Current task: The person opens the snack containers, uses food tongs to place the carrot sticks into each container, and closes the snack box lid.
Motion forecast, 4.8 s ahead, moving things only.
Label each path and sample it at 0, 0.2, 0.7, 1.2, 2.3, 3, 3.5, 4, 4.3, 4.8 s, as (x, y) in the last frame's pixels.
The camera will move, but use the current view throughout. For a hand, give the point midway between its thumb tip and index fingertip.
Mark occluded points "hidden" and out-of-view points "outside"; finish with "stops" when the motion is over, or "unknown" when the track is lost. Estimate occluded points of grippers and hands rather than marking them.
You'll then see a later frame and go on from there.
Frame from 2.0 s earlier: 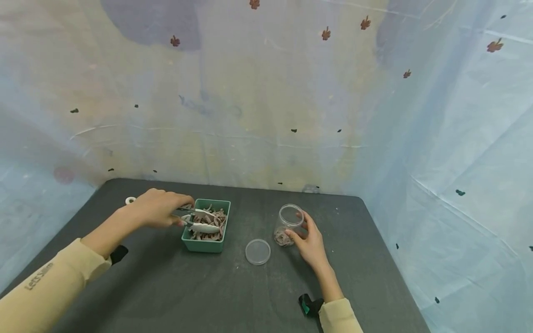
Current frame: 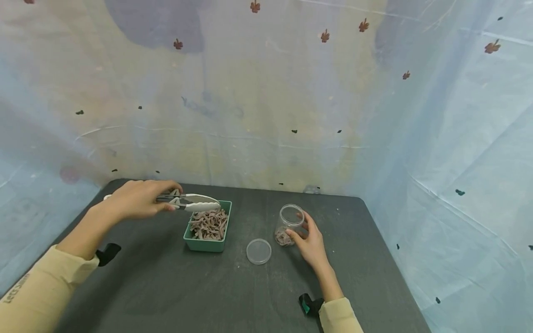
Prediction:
white-tipped metal food tongs: (182, 201) (185, 198) (206, 193) (233, 192) (262, 203) (249, 201) (223, 198) (192, 198) (179, 207) (176, 212)
small pinch of brownish snack sticks: (217, 204) (223, 204) (245, 200) (272, 202) (297, 214) hidden hidden hidden hidden hidden
left hand: (176, 203) (179, 200) (200, 194) (228, 193) (258, 204) (244, 202) (217, 200) (189, 200) (177, 207) (175, 210)

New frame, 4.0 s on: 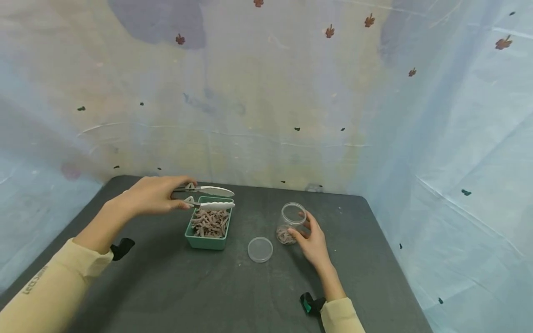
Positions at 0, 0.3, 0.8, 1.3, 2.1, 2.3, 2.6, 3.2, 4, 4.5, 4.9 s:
white-tipped metal food tongs: (193, 196) (180, 205) (178, 209) (180, 211) (180, 215) (180, 215) (179, 216) (180, 209) (182, 202) (194, 199) (211, 197)
bunch of brownish snack sticks: hidden hidden hidden hidden hidden hidden (206, 221) (211, 212) (213, 206) (226, 202) (243, 203)
left hand: (190, 198) (178, 204) (177, 208) (178, 209) (178, 216) (177, 217) (175, 216) (176, 209) (178, 203) (189, 200) (207, 198)

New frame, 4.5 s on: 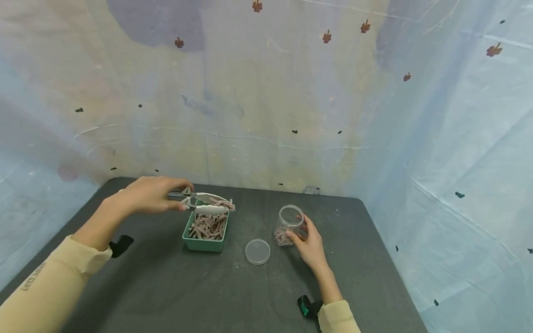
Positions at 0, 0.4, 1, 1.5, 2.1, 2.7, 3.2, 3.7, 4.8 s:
white-tipped metal food tongs: (192, 201) (209, 199) (232, 197) (250, 196) (266, 200) (268, 200) (268, 201) (260, 195) (255, 200)
bunch of brownish snack sticks: (223, 203) (241, 204) (264, 203) (282, 203) (293, 209) (294, 211) (294, 220) hidden hidden
left hand: (187, 201) (205, 200) (228, 197) (248, 196) (263, 199) (266, 199) (265, 200) (256, 195) (252, 200)

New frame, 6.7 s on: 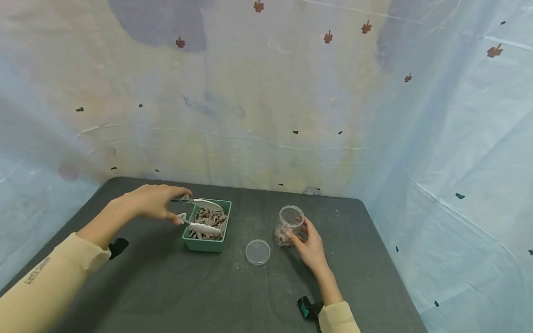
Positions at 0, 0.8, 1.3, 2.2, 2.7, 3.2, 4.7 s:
white-tipped metal food tongs: (186, 212) (190, 217) (188, 220) (188, 219) (188, 219) (185, 216) (212, 197)
bunch of brownish snack sticks: hidden hidden hidden hidden (213, 221) (213, 217) (244, 195)
left hand: (185, 211) (191, 215) (190, 221) (187, 223) (185, 220) (182, 218) (209, 199)

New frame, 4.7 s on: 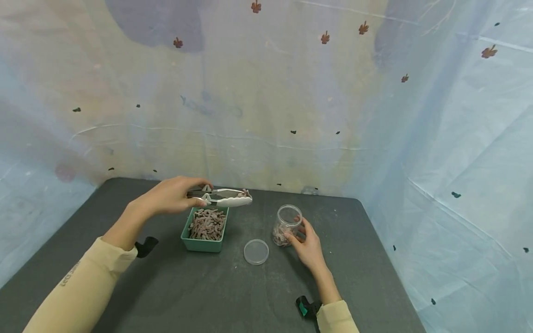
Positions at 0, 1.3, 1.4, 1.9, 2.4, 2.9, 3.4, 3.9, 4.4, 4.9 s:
white-tipped metal food tongs: (210, 196) (260, 204) (262, 204) (266, 205) (265, 206) (262, 204) (262, 203) (263, 203) (257, 201) (232, 201)
bunch of brownish snack sticks: (242, 194) (289, 203) (292, 203) (295, 204) (294, 205) (291, 206) (290, 205) hidden hidden hidden
left hand: (207, 198) (257, 204) (259, 204) (264, 205) (263, 205) (260, 205) (260, 204) (261, 203) (254, 201) (228, 201)

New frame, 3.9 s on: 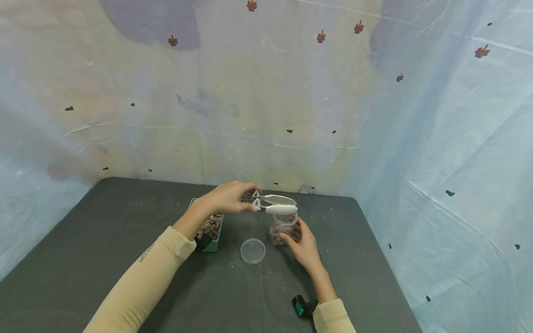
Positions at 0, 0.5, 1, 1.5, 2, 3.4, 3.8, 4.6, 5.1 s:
white-tipped metal food tongs: (260, 203) (254, 200) (228, 200) (196, 205) (174, 211) (181, 219) stops
left hand: (257, 202) (251, 200) (224, 200) (192, 207) (171, 213) (181, 218) (180, 218) (179, 218) (176, 216)

